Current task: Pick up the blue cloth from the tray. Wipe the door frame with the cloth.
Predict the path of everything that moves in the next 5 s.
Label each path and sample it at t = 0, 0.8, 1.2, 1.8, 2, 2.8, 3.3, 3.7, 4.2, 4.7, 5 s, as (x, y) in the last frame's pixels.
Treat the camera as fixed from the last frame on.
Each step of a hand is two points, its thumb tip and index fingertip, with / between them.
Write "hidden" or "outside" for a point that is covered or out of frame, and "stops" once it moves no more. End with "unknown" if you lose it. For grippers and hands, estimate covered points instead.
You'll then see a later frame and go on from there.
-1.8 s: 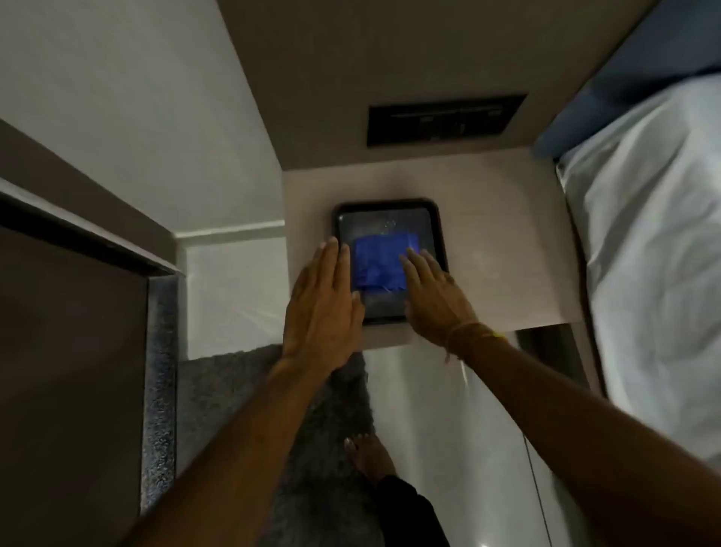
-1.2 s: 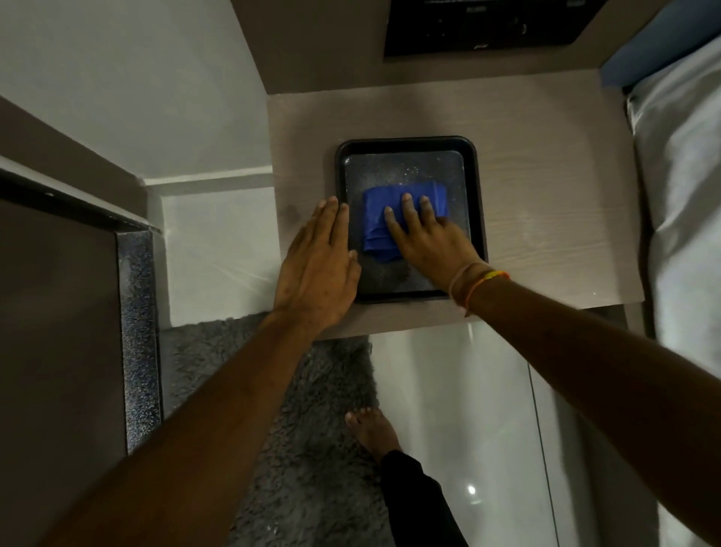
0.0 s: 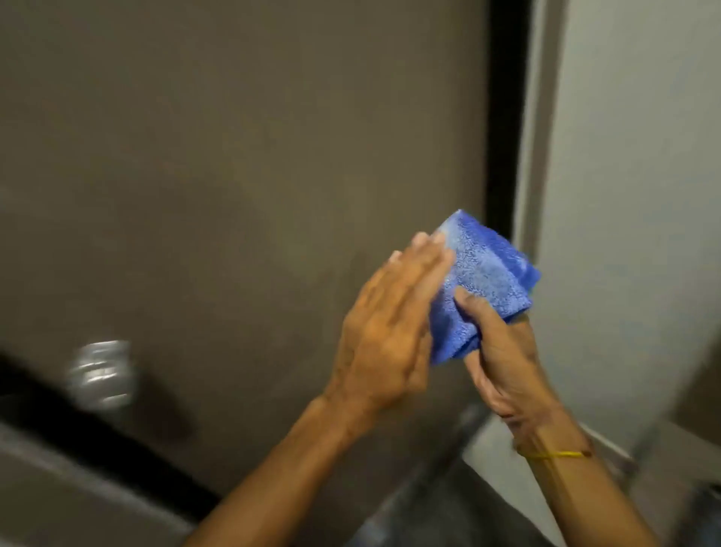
blue cloth: (478, 284) hidden outside outside hidden hidden hidden hidden hidden hidden hidden

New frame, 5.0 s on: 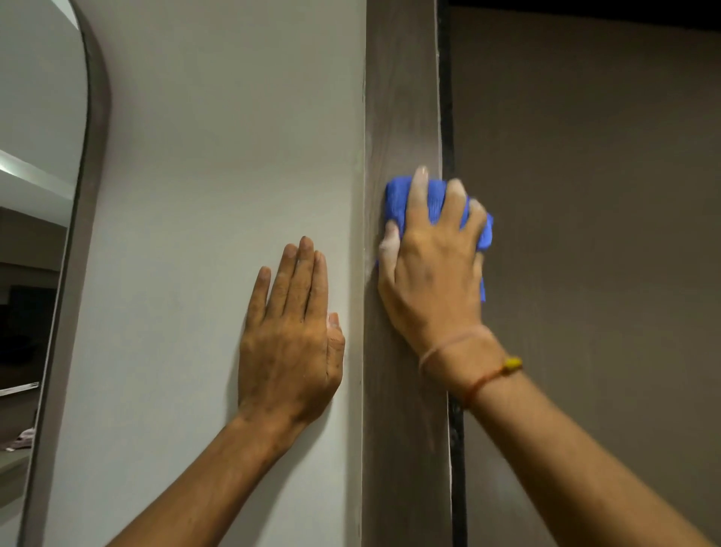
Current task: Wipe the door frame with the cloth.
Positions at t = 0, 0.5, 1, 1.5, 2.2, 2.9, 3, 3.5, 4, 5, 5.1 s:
blue cloth: (437, 231) (430, 155) (423, 133) (415, 294) (420, 268) (419, 271) (416, 174) (421, 383) (415, 129) (481, 479) outside
left hand: (330, 312)/(313, 255) (330, 313)/(313, 256) (330, 313)/(314, 256) (325, 287)/(303, 225) (322, 224)/(297, 163) (315, 265)/(291, 203) (316, 264)/(293, 202) (313, 270)/(289, 206) (309, 275)/(283, 212) (428, 449)/(395, 361) outside/(552, 500)
right hand: (393, 221)/(428, 168) (376, 141)/(414, 91) (360, 121)/(393, 70) (346, 302)/(375, 245) (353, 270)/(377, 213) (355, 276)/(375, 222) (356, 177)/(378, 126) (354, 405)/(373, 334) (357, 118)/(379, 65) (433, 494)/(448, 410) outside/(580, 474)

